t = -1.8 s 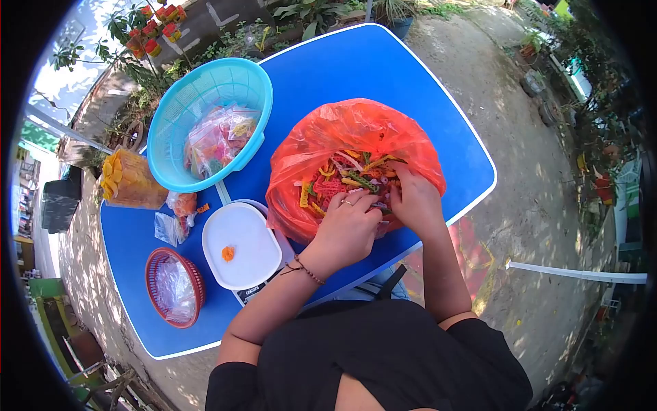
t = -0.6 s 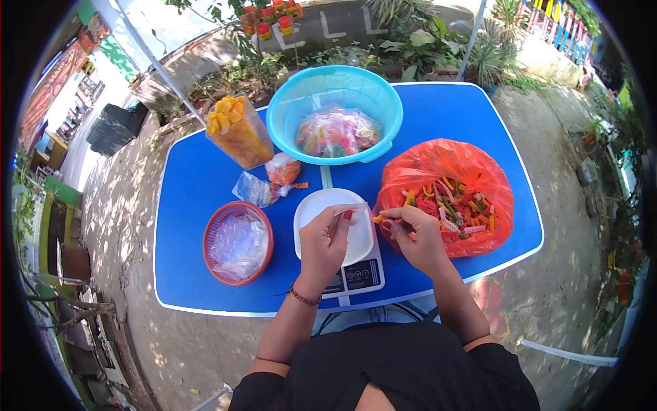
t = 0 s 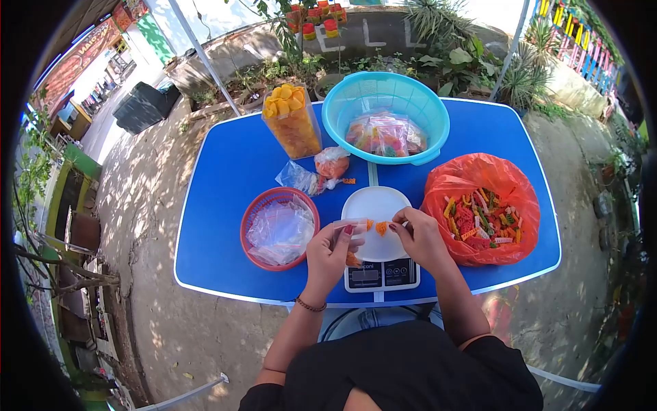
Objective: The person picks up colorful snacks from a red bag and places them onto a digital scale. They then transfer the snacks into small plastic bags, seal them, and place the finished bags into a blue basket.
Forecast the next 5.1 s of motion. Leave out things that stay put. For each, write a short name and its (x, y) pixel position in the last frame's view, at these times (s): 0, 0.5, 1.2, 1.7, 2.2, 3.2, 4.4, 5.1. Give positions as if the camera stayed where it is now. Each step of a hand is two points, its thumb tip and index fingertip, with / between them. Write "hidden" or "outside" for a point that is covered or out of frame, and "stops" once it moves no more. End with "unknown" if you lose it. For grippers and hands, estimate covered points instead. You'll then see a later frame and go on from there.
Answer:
small clear zip bag: (351, 241) (340, 252) (352, 242) (345, 228) (347, 232) (354, 233) (373, 256) (354, 239)
orange lattice snack piece: hidden (396, 228) (396, 228) (394, 226) (394, 227) (393, 227) (387, 242) (362, 245)
left hand: (347, 228)/(354, 222) (335, 236)/(342, 231) (348, 227)/(356, 223) (335, 217)/(345, 210) (335, 224)/(345, 214) (343, 224)/(352, 214) (384, 254)/(382, 240) (344, 228)/(355, 218)
right hand: (393, 225)/(396, 219) (420, 237)/(416, 228) (414, 236)/(411, 228) (404, 228)/(400, 219) (409, 227)/(402, 220) (401, 234)/(394, 220) (390, 246)/(391, 233) (390, 231)/(386, 225)

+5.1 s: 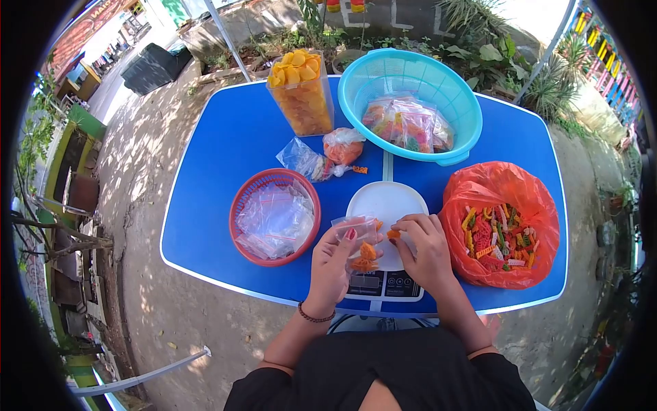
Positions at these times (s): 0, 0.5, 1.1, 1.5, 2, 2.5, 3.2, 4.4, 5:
small clear zip bag: (359, 245) (372, 259) (363, 246) (345, 242) (376, 259) (378, 259) (385, 253) (390, 264) (393, 269)
orange lattice snack piece: (377, 224) (377, 224) (376, 227) (375, 229) (401, 232) hidden hidden hidden hidden
left hand: (349, 230)/(363, 218) (385, 258)/(380, 242) (351, 232)/(364, 220) (331, 232)/(344, 218) (380, 248)/(384, 243) (377, 246)/(391, 241) (389, 253)/(396, 233) (388, 264)/(385, 263) (383, 265)/(381, 260)
right hand: (401, 238)/(397, 231) (398, 247)/(403, 239) (395, 240)/(386, 224) (384, 235)/(379, 223) (412, 228)/(412, 221) (393, 252)/(391, 244) (400, 250)/(404, 242) (401, 262)/(404, 259) (402, 273)/(415, 268)

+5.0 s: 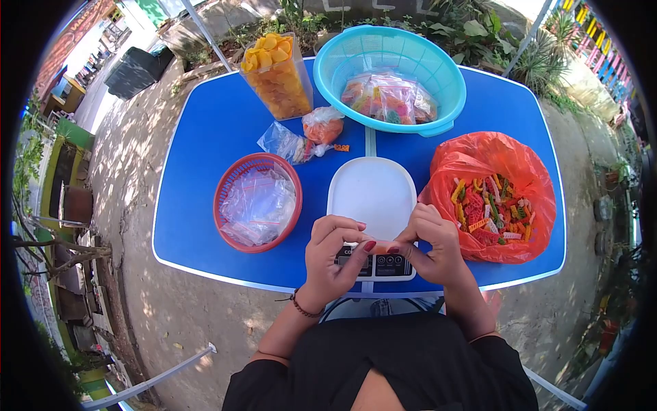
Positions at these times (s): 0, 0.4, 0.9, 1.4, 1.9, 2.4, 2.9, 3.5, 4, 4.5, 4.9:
red plastic bag of snacks: (491, 196) (491, 196) (491, 196) (491, 196) (491, 196) (491, 200) (498, 170) (486, 171) (489, 190) (496, 191) (489, 197)
small clear zip bag: (381, 248) (384, 220) (397, 140) (376, 101) (344, 98) stops
left hand: (368, 242)/(365, 237) (364, 225)/(354, 208) (385, 170)/(382, 150) (368, 122)/(372, 100) (481, 221)/(491, 204) (500, 250)/(510, 243) (506, 179)/(524, 170) (488, 188)/(496, 184) (474, 248)/(479, 241) (487, 254)/(487, 236) (458, 248)/(467, 238)
right hand: (388, 250)/(402, 244) (391, 238)/(406, 192) (399, 173)/(405, 152) (393, 110)/(388, 99) (495, 211)/(497, 206) (502, 266)/(516, 245) (514, 223)/(527, 191) (516, 218)/(516, 204) (516, 241)/(512, 223) (500, 235)/(502, 218) (493, 252)/(497, 241)

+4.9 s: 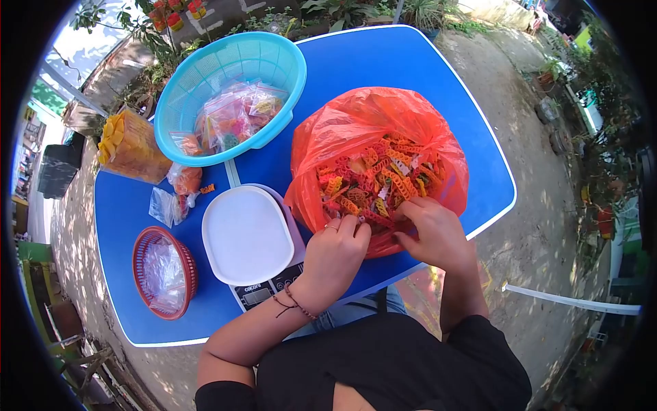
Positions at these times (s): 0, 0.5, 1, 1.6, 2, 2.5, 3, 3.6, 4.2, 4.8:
orange lattice snack piece: hidden hidden hidden hidden hidden hidden hidden hidden (330, 202) (284, 225)
brownish-orange round snack piece: hidden hidden hidden hidden (405, 197) hidden hidden hidden hidden (277, 232)
red round lattice snack piece: hidden hidden hidden hidden hidden hidden hidden hidden (320, 202) (238, 239)
left hand: (356, 244)/(362, 229) (350, 221)/(361, 199) (349, 226)/(353, 218) (332, 214)/(336, 201) (364, 211)/(371, 193) (365, 229)/(370, 218) (340, 201)/(344, 186) (369, 170)/(369, 164) (333, 219)/(323, 191) (235, 255)/(221, 228)
right hand: (404, 230)/(404, 217) (405, 222)/(401, 215) (413, 208)/(406, 190) (374, 224)/(368, 210) (407, 209)/(403, 196) (385, 176)/(388, 165) (395, 180)/(402, 177) (396, 187)/(401, 185) (341, 205)/(337, 203) (258, 243)/(246, 228)

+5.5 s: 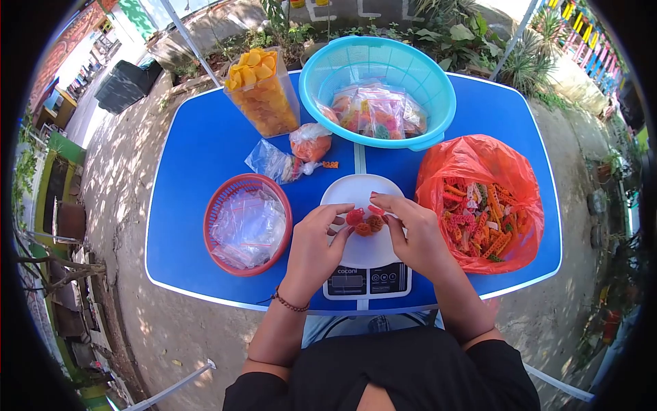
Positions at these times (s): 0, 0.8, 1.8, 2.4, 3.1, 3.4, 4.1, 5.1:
small clear zip bag: hidden hidden hidden (248, 254) (244, 253) (270, 247) (322, 247) (352, 267)
orange lattice snack piece: (363, 228) (363, 228) (363, 228) (363, 228) (363, 228) (363, 228) (363, 228) (356, 259)
left hand: (350, 230)/(352, 206) (438, 239)/(446, 227) (311, 248)/(306, 232) (241, 263)/(239, 251) (237, 248)/(227, 236) (272, 263)/(270, 231) (330, 243)/(332, 231) (366, 269)/(362, 256)
right hand: (393, 215)/(377, 199) (492, 222)/(489, 213) (344, 240)/(337, 228) (266, 241)/(262, 234) (257, 242)/(252, 234) (298, 250)/(298, 247) (388, 235)/(386, 222) (368, 263)/(365, 257)

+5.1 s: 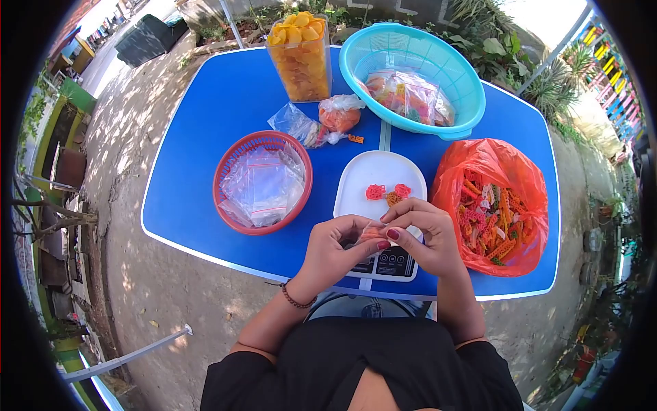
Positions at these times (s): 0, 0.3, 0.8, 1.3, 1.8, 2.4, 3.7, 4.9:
small clear zip bag: (370, 239) (357, 240) (359, 236) (357, 237) (375, 244) (356, 220) (371, 228) (384, 232)
orange lattice snack piece: (374, 232) (362, 222) (369, 224) (356, 251) (357, 247) (359, 243) hidden hidden
brownish-orange round snack piece: (393, 199) (394, 201) (398, 206) (402, 211) (381, 231) (354, 231) hidden hidden
red round lattice snack piece: (376, 192) (376, 192) (376, 192) (376, 192) (376, 192) (379, 200) (390, 212) hidden
left hand: (383, 244)/(379, 230) (357, 222)/(368, 210) (360, 226)/(364, 209) (362, 224)/(366, 209) (387, 243)/(386, 226) (348, 208)/(359, 196) (379, 217)/(384, 213) (384, 218)/(396, 207)
right hand: (388, 236)/(385, 231) (400, 214)/(396, 200) (400, 212)/(398, 203) (405, 220)/(402, 208) (393, 234)/(393, 228) (389, 208)/(383, 193) (397, 213)/(404, 205) (380, 248)/(377, 230)

